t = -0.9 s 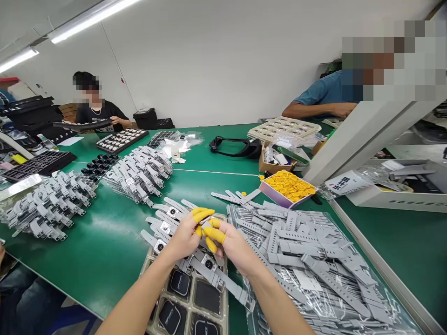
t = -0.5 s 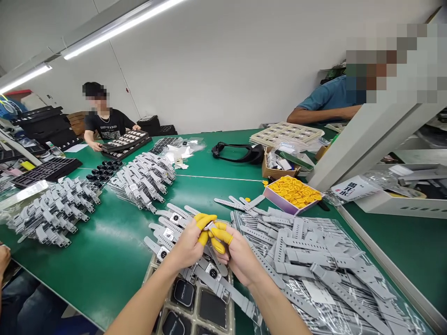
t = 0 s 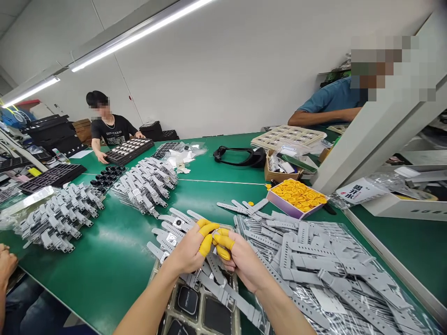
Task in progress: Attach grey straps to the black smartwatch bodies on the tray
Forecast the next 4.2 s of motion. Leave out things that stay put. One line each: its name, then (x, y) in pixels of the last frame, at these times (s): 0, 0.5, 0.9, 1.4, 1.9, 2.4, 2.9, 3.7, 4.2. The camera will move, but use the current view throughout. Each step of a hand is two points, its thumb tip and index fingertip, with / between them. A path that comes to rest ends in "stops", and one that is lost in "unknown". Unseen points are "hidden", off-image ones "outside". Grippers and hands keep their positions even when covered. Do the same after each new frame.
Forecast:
smartwatch with grey straps: (213, 234) (200, 227) (211, 307) (216, 314) stops
black smartwatch body: hidden (156, 325) (156, 325) (168, 305) (180, 285) (191, 266) (211, 231) (213, 235) (189, 224)
grey watch strap: hidden hidden hidden (279, 226) (273, 226) (264, 225) (225, 246) (231, 257) (213, 242)
left hand: (211, 238)/(224, 227) (179, 225)/(191, 225) (194, 284)/(198, 299) (205, 294)/(203, 295) (186, 305)/(189, 296) (194, 270)/(196, 262) (208, 236)/(221, 224) (211, 240)/(220, 231) (198, 221)/(195, 220)
right hand: (211, 235)/(219, 244) (225, 241)/(235, 256) (282, 227)/(277, 219) (281, 230)/(280, 224) unknown

